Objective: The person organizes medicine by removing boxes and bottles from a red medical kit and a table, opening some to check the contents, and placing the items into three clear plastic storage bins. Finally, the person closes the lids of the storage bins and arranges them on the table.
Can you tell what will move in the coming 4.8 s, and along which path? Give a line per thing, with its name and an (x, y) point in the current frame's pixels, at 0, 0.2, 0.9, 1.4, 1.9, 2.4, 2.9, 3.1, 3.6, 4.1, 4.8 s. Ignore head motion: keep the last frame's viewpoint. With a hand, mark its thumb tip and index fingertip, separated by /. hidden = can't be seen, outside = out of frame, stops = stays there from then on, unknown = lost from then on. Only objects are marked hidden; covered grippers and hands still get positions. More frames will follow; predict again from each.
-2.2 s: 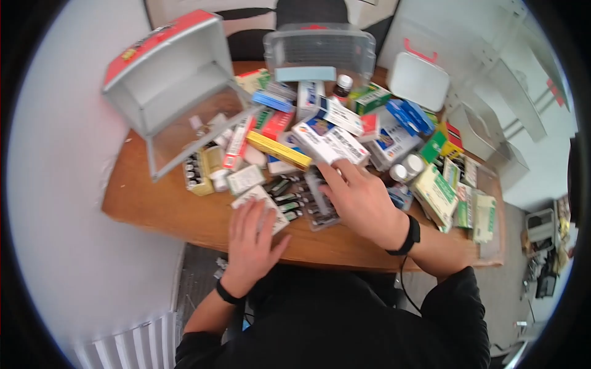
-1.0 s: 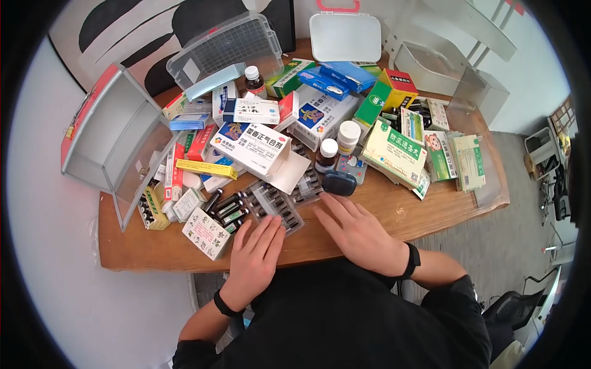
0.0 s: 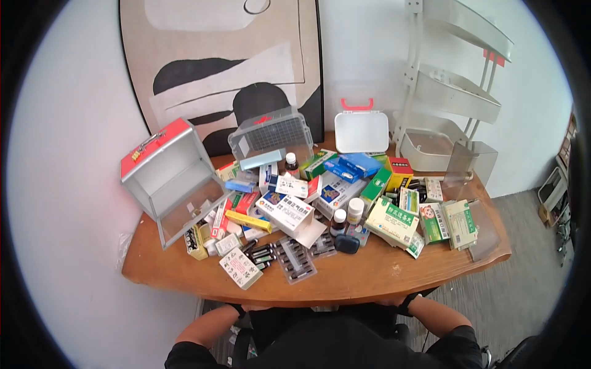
right hand: (366, 298)/(363, 285) (366, 281)/(362, 268) (354, 268)/(350, 256) (364, 289)/(361, 279) (342, 279)/(337, 269) (329, 283)/(324, 273) (362, 322)/(362, 316) (381, 302)/(388, 301) (382, 277)/(392, 285) (380, 277)/(392, 286) (447, 240)/(473, 222)

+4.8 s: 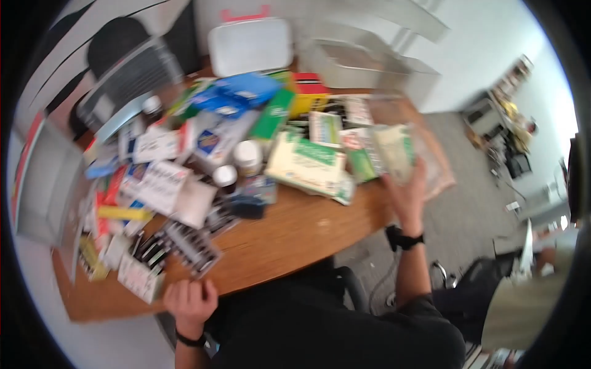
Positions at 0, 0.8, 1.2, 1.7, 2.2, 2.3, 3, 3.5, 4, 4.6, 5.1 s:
cream and green medicine box: (395, 152) (414, 149) (348, 218) (251, 263) (277, 266) (280, 268) (285, 224) (312, 229) (306, 230) (300, 235) (311, 234)
bunch of green and white sachets: hidden (419, 163) (419, 163) (419, 163) (408, 156) (407, 157) (422, 171) (399, 240) (315, 242) (307, 239) (313, 229)
left hand: (205, 278)/(198, 294) (204, 278)/(197, 292) (258, 287)/(241, 276) (268, 265)/(258, 245) (278, 263)/(271, 242) (279, 268)/(272, 244) (278, 248)/(271, 220) (291, 236)/(295, 212) (289, 242)/(292, 219) stops
right hand: (385, 175)/(418, 154) (407, 170)/(437, 158) (344, 251)/(380, 192) (341, 228)/(353, 201) (395, 167)/(410, 143) (396, 167)/(410, 146) (420, 173)/(428, 165) (372, 224)/(397, 203) (335, 239)/(336, 223) (331, 238)/(329, 226) (372, 191)/(362, 180)

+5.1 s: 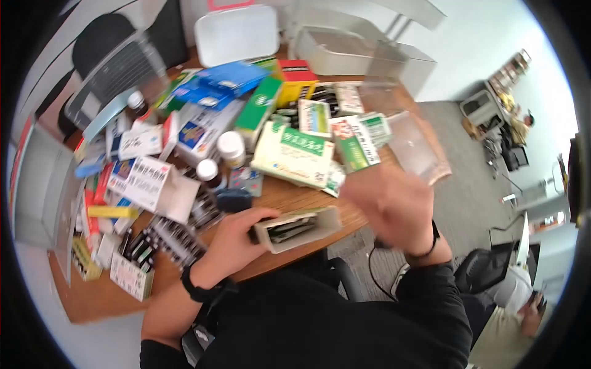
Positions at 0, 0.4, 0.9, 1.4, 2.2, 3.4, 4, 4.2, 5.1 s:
cream and green medicine box: (297, 230) (287, 227) (287, 226) (290, 227) (254, 252) (253, 260) (253, 259) (255, 259) (252, 252)
bunch of green and white sachets: (375, 129) (376, 128) (374, 123) (402, 125) (264, 274) (261, 264) (254, 262) (256, 262) (253, 255)
left hand: (276, 241)/(279, 215) (282, 244)/(278, 217) (282, 245)/(280, 219) (283, 244)/(279, 216) (242, 276)/(230, 240) (227, 282)/(227, 276) (231, 275)/(226, 270) (234, 278)/(229, 269) (229, 275)/(237, 259)
right hand: (359, 186)/(347, 175) (374, 133)/(389, 122) (369, 138)/(381, 126) (390, 136)/(401, 121) (290, 268)/(251, 248) (294, 261)/(255, 243) (290, 265)/(253, 245) (289, 264)/(256, 244) (281, 259)/(267, 246)

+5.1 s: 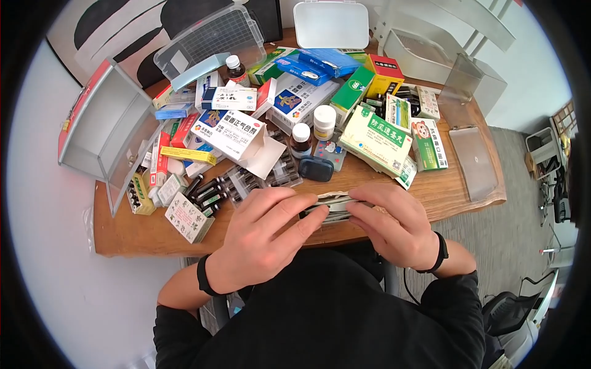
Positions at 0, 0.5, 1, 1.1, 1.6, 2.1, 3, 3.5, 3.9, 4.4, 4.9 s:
cream and green medicine box: (334, 207) (336, 208) (334, 207) (334, 207) (333, 202) (333, 205) (323, 215) (318, 215) (318, 214) (326, 215) (334, 213)
green and white box with cartoon face: (429, 144) (429, 144) (429, 144) (429, 144) (429, 144) (429, 144) (429, 144) (431, 147) (440, 149) (432, 155) (432, 155)
left hand: (303, 226)/(320, 208) (314, 231)/(319, 214) (310, 236)/(321, 220) (312, 237)/(322, 221) (315, 234)/(323, 219) (316, 237)/(323, 224) (313, 234)/(308, 197) (312, 233)/(300, 188) (310, 229)/(298, 192) (310, 232)/(303, 207) (314, 228)/(303, 204)
right hand: (356, 221)/(351, 202) (353, 234)/(342, 211) (354, 235)/(343, 219) (357, 236)/(346, 221) (352, 237)/(346, 217) (356, 243)/(350, 220) (372, 216)/(391, 174) (429, 169)/(453, 152) (439, 177)/(460, 157) (367, 238)/(378, 186) (335, 229)/(339, 207)

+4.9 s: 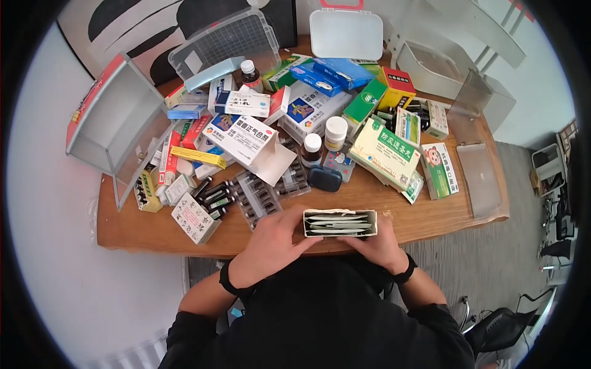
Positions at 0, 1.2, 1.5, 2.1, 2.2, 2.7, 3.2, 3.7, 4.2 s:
cream and green medicine box: (340, 223) (355, 217) (357, 214) (353, 237) (352, 237) (329, 233) (328, 225) (321, 227) (302, 232)
left hand: (319, 237)/(310, 213) (336, 247)/(339, 236) (338, 250)/(337, 239) (329, 253)/(334, 239) (329, 252)/(336, 239) (323, 238)/(317, 224) (323, 238)/(315, 211) (323, 242)/(316, 219) (311, 244)/(305, 223)
right hand: (340, 239)/(345, 218) (341, 237)/(352, 210) (343, 235)/(360, 205) (335, 251)/(348, 219) (336, 247)/(346, 221) (330, 240)/(341, 226) (336, 235)/(344, 217) (334, 243)/(340, 220) (480, 205)/(483, 203)

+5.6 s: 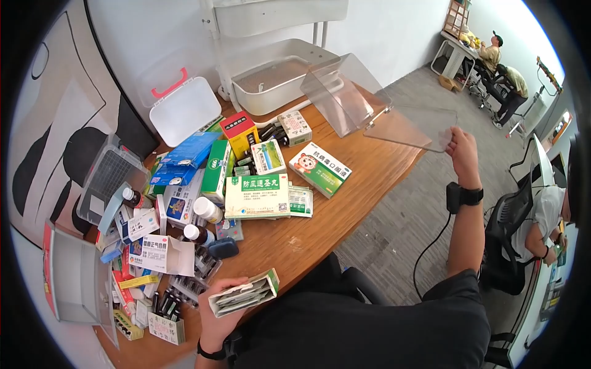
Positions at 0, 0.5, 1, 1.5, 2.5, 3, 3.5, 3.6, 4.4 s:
cream and green medicine box: (244, 293) (243, 292) (241, 288) (244, 287) (242, 278) (296, 206) (331, 126) stops
clear plastic bin with hinged lid: (344, 94) (347, 102) (345, 103) (350, 100) (339, 82) stops
cream and green medicine box: (258, 196) (258, 196) (258, 196) (258, 196) (258, 196) (258, 196) (258, 196) (258, 196) (258, 278)
left hand: (254, 298)/(241, 283) (255, 297)/(241, 282) (250, 294)/(240, 279) (254, 293)/(242, 278) (255, 286)/(241, 273) (265, 293)/(239, 263) (250, 298)/(230, 281) (249, 299)/(230, 282) (256, 295)/(216, 260)
right hand: (452, 125)/(445, 128) (442, 74)/(436, 82) (444, 76)/(433, 93) (454, 143)/(444, 141) (365, 193)/(376, 180) (310, 224)/(311, 201) (336, 148)/(350, 136) (333, 154)/(351, 131) (281, 284)/(240, 255)

